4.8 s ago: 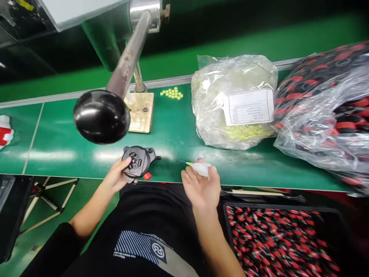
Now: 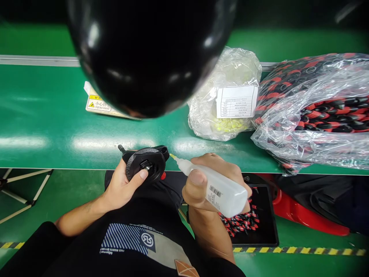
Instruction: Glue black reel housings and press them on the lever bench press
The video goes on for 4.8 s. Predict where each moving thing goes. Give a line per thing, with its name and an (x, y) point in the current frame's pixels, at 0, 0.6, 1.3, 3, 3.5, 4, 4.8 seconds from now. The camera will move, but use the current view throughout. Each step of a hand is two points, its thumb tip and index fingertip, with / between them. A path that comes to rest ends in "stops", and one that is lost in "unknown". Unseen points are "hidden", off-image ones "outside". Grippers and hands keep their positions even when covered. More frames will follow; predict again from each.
black reel housing: (145, 164) (146, 165) (140, 148) (140, 139) (144, 141) (143, 150) (92, 76)
white glue bottle: hidden (225, 190) (206, 152) (224, 152) stops
left hand: (146, 169)/(144, 156) (145, 168)/(144, 157) (143, 147)/(140, 142) (143, 139)/(151, 132) (145, 142)/(153, 134) (141, 149)/(151, 143) (88, 69)/(92, 55)

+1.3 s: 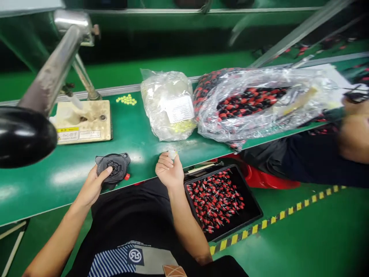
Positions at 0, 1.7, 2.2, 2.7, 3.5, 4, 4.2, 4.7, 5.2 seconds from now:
black reel housing: (113, 168) (113, 159) (117, 160) (115, 168) (54, 116) (68, 114) stops
white glue bottle: (172, 155) (185, 150) stops
press lever with black knob: (39, 100) (39, 100) (39, 100) (39, 100) (39, 100) (39, 100) (39, 100) (100, 115) (86, 113)
left hand: (114, 166)/(113, 162) (114, 158)/(123, 150) (116, 161)/(124, 151) (113, 169)/(123, 160) (48, 111)/(52, 99) (62, 108)/(69, 100) (70, 116)/(71, 100) stops
right hand: (171, 148)/(169, 154) (132, 137)/(136, 139) (131, 152)/(135, 154) (129, 165)/(137, 169) (131, 163)/(130, 165) (133, 156)/(131, 155) unknown

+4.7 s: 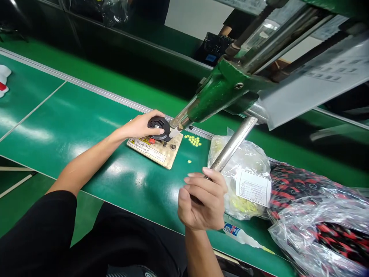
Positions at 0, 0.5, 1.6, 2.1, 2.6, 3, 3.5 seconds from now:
black reel housing: (160, 129) (159, 128) (159, 129) (158, 126) (135, 162) (225, 122) (234, 114)
left hand: (162, 132)/(165, 119) (162, 131)/(164, 118) (162, 131)/(165, 118) (164, 126)/(163, 115) (148, 161)/(145, 144) (233, 119)/(221, 108) (249, 102)/(244, 102)
right hand: (183, 188)/(180, 188) (190, 188)/(187, 193) (183, 183)/(184, 189) unknown

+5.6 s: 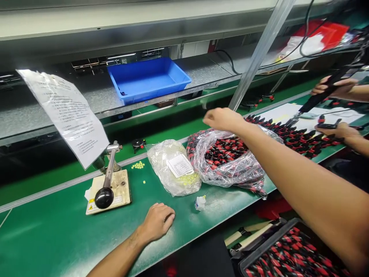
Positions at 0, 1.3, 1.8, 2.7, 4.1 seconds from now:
blue plastic tray: (149, 78) (249, 112) (267, 152) (222, 157) (209, 168)
handful of small black caps: hidden (235, 175) (254, 216) (226, 218) (193, 176)
left hand: (172, 215)/(174, 218) outside (262, 226)/(260, 218) (228, 226)/(226, 228) (210, 162)/(202, 171)
right hand: (201, 121)/(203, 124) (320, 137)/(312, 147) (325, 176)/(322, 199) (256, 157)/(257, 175) (228, 158)/(236, 178)

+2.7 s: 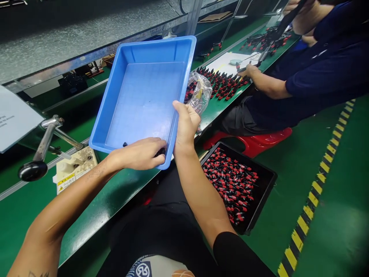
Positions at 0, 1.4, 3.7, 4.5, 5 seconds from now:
blue plastic tray: (144, 102) (124, 112) (36, 52) (47, 53) (47, 53)
handful of small black caps: (161, 152) (135, 129) (118, 166) (116, 162) (114, 163)
left hand: (162, 156)/(160, 158) (145, 112)/(140, 122) (122, 160)/(125, 163) (121, 158)/(124, 160) (119, 157)/(123, 159)
right hand: (176, 96)/(180, 113) (157, 104)/(167, 120) (83, 43)/(81, 55) (160, 117)/(163, 108) (172, 90)/(171, 95)

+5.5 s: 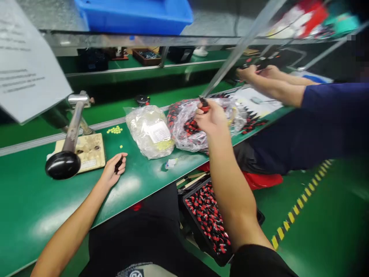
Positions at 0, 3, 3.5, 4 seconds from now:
red and black plastic piece: (204, 105) (133, 174) (130, 172) (139, 177)
right hand: (204, 101)/(198, 104) (125, 176)/(130, 172) (122, 176)/(133, 173) (139, 181)/(139, 188)

